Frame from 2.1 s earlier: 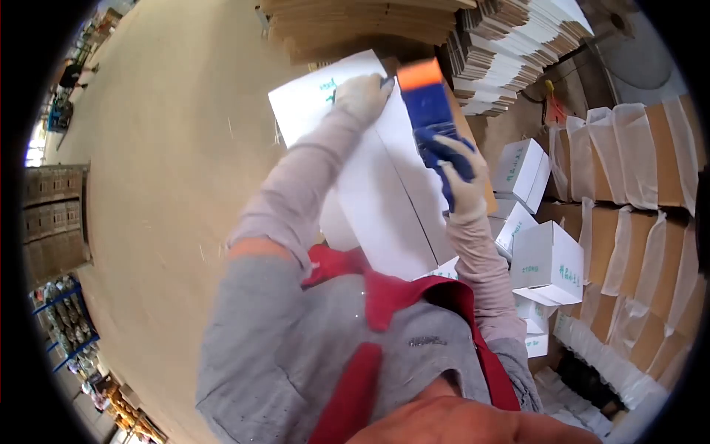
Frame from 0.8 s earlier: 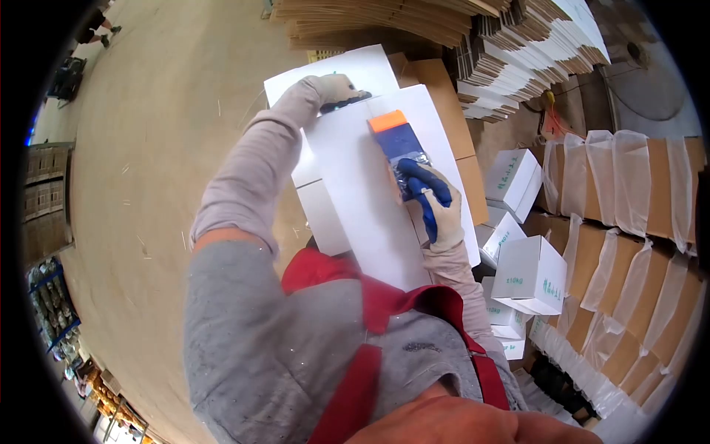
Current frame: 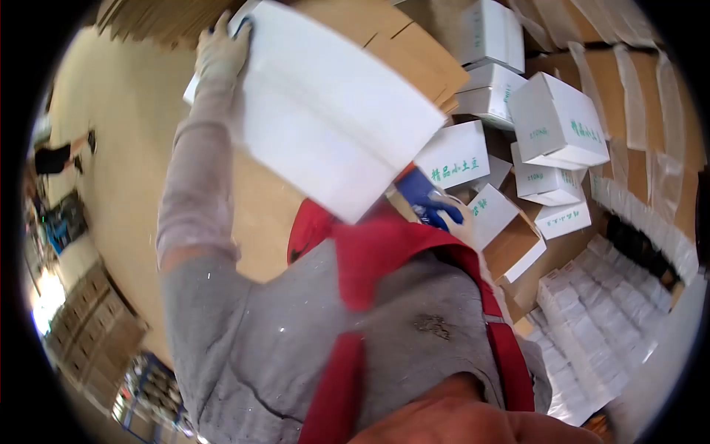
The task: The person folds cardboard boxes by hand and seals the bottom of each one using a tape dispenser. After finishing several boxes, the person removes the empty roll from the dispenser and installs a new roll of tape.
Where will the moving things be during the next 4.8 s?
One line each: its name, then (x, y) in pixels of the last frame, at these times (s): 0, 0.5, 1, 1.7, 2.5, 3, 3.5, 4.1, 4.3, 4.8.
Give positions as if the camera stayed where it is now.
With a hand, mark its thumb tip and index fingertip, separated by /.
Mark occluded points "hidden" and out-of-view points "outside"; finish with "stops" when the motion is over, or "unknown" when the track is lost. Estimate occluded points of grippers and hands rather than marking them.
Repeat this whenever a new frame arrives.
blue and orange tape dispenser: (416, 189) (441, 215) (457, 233) (433, 220) (403, 65) (419, 22) (423, 28) (363, 65) (299, 102) (326, 104)
white cardboard box with green print: (327, 111) (383, 90) (456, 29) stops
white cardboard box with green print: (194, 90) (194, 90) (194, 90) (295, 85) (325, 119) (313, 136) (314, 127) (330, 118) (334, 109) (285, 107)
used tape roll on orange hub: hidden hidden (449, 237) (424, 225) hidden hidden hidden hidden hidden hidden
left hand: (244, 20)/(221, 18) outside (411, 123)/(414, 86) (340, 71)/(353, 49) (307, 105)/(291, 85) (407, 174)/(399, 165) (256, 72)/(236, 56) (273, 22)/(260, 27) (269, 14)/(260, 27) (276, 79)/(282, 89)
right hand: (434, 216)/(433, 200) (396, 180)/(396, 177) (464, 237)/(463, 223) (441, 223)/(440, 211) (395, 101)/(404, 78) (399, 51)/(408, 42) (399, 55)/(410, 45) (385, 119)/(368, 99) (350, 143)/(334, 124) (374, 151)/(351, 137)

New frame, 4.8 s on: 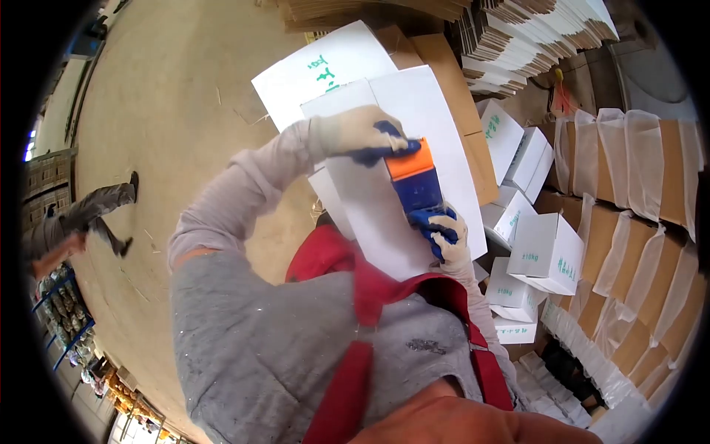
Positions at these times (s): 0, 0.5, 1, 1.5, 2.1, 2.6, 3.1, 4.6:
blue and orange tape dispenser: (415, 183) (403, 148) (402, 164) (446, 296) (428, 304) (417, 314) (381, 309) (543, 278)
white cardboard box with green print: (394, 172) (388, 174) (380, 173) (375, 186) (388, 185) (507, 338) stops
white cardboard box with green print: (316, 75) (316, 75) (316, 75) (316, 75) (316, 75) (316, 75) (360, 133) (555, 338)
left hand: (404, 146)/(396, 153) (364, 79)/(348, 76) (338, 60)/(331, 56) (362, 71)/(348, 63) (432, 90)/(423, 82) (469, 293)/(486, 282) (293, 50)/(274, 43) (474, 214)/(488, 215)
right hand: (431, 239)/(421, 221) (427, 201)/(415, 176) (415, 199)/(407, 177) (453, 329)/(452, 317) (438, 308)/(439, 300) (415, 327)/(414, 321) (378, 313)/(377, 309) (521, 299)/(529, 288)

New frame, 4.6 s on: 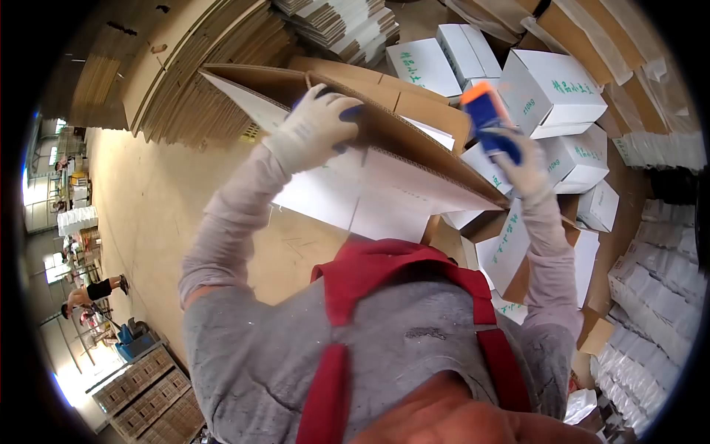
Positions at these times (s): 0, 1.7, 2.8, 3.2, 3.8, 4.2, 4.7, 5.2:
blue and orange tape dispenser: (486, 114) (400, 133) (354, 172) (329, 150) (474, 269) (466, 265) (499, 262) (461, 284)
white cardboard box with green print: (361, 150) (357, 173) (383, 171) (387, 180) (375, 187) (351, 181) (608, 197) (608, 197)
white cardboard box with green print: (327, 205) (327, 205) (327, 205) (327, 205) (327, 205) (327, 205) (327, 205) (325, 167)
used tape roll on orange hub: hidden (421, 148) hidden hidden hidden hidden (491, 257) hidden
left hand: (335, 147)/(343, 136) (265, 118)/(253, 106) (316, 148)/(328, 151) (287, 129)/(288, 126) (311, 106)/(298, 105) (327, 98)/(315, 93) (527, 222)/(544, 202) (356, 142)/(364, 123)
right hand: (490, 155)/(489, 138) (398, 178)/(389, 165) (391, 207)/(376, 198) (362, 176)/(349, 164) (492, 300)/(484, 289) (471, 270)/(465, 269) (493, 261)/(494, 246) (454, 283)/(462, 267)

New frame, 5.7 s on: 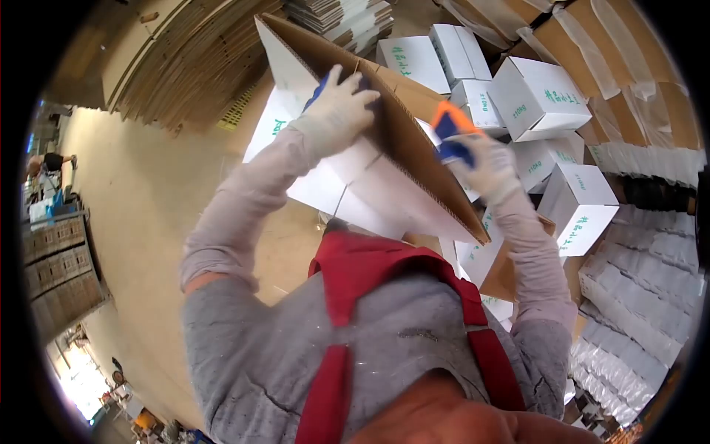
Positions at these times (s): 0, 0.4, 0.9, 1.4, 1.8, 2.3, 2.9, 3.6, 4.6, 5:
blue and orange tape dispenser: (453, 131) (454, 86) (443, 85) (438, 84) (389, 106) (351, 100) (360, 135) (359, 102) (313, 87) (358, 70)
white cardboard box with green print: (372, 150) (377, 152) (354, 148) (365, 145) (356, 150) (352, 148) (331, 134) (318, 128) (347, 145) (337, 139)
used tape roll on orange hub: hidden hidden hidden hidden (402, 120) hidden hidden (358, 132) (362, 105) (364, 95)
left hand: (350, 142)/(363, 130) (362, 257)/(364, 226) (399, 193)/(391, 177) (330, 111)/(323, 97) (306, 123)/(310, 103) (328, 59)/(316, 67) (327, 106)/(327, 109) (312, 103)/(329, 98) (288, 73)/(291, 68) (293, 57)/(298, 48)
right hand: (454, 153)/(461, 136) (435, 113)/(443, 101) (421, 111)/(428, 102) (420, 109)/(430, 100) (373, 148)/(372, 133) (385, 153)/(373, 136) (392, 175)/(378, 162) (384, 131)/(374, 121) (336, 108)/(326, 101) (393, 81)/(379, 69)

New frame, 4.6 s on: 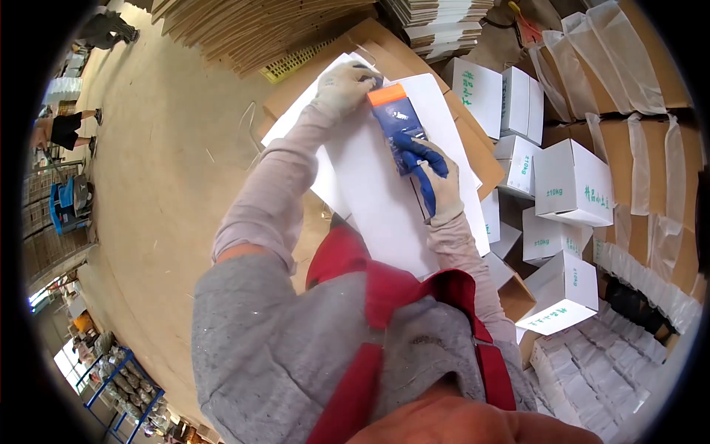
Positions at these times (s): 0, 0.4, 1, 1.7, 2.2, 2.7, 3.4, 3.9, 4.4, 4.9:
blue and orange tape dispenser: (398, 124) (450, 126) (557, 156) (523, 209) (199, 182) (156, 121) outside outside outside outside
white cardboard box with green print: (399, 183) (396, 180) (404, 162) stops
used tape roll on orange hub: (438, 165) (444, 154) (537, 179) (485, 236) (204, 216) (157, 140) outside outside outside outside
left hand: (371, 82)/(376, 76) (389, 75)/(398, 67) (503, 190)/(508, 159) (496, 237)/(492, 181) (189, 218)/(192, 167) (154, 130)/(164, 117) outside outside outside outside
right hand: (415, 162)/(405, 145) (479, 157)/(471, 137) (510, 168)/(535, 154) (539, 250)/(539, 211) (216, 223)/(214, 155) (156, 130)/(166, 90) outside outside outside outside

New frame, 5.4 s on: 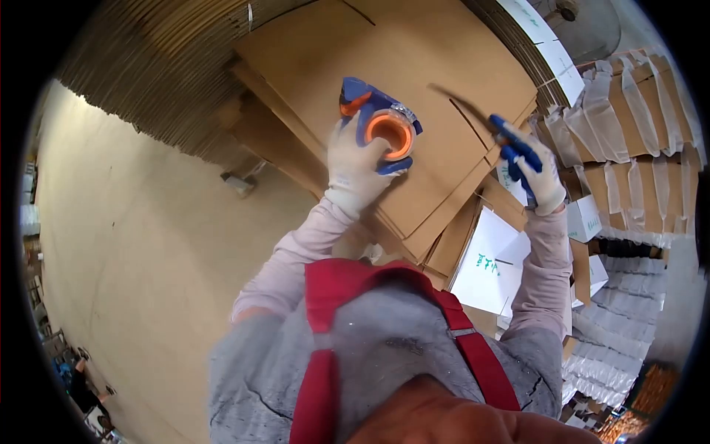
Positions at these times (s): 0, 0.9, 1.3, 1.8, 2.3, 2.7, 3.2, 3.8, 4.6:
blue and orange tape dispenser: (375, 111) (369, 102) (375, 104) (423, 100) (436, 119) (422, 97) (431, 119) (396, 66) (389, 44)
knife with wooden handle: (483, 117) (463, 99) stops
used tape roll on orange hub: (389, 134) (392, 136) (395, 136) (435, 126) (449, 120) (428, 75) (453, 106) (433, 116) (432, 77)
left hand: (400, 165)/(387, 147) (405, 156)/(383, 124) (405, 153)/(386, 113) (426, 150)/(432, 97) (423, 135)/(435, 123) (404, 93)/(423, 82) (423, 98)/(429, 94) (399, 21)/(402, 18) outside
right hand: (505, 153)/(494, 124) (407, 129)/(406, 115) (406, 148)/(401, 133) (432, 161)/(432, 136) (459, 141)/(449, 128) (471, 131)/(473, 109) (457, 124)/(459, 91) (447, 139)/(468, 95) (428, 131)/(486, 102)

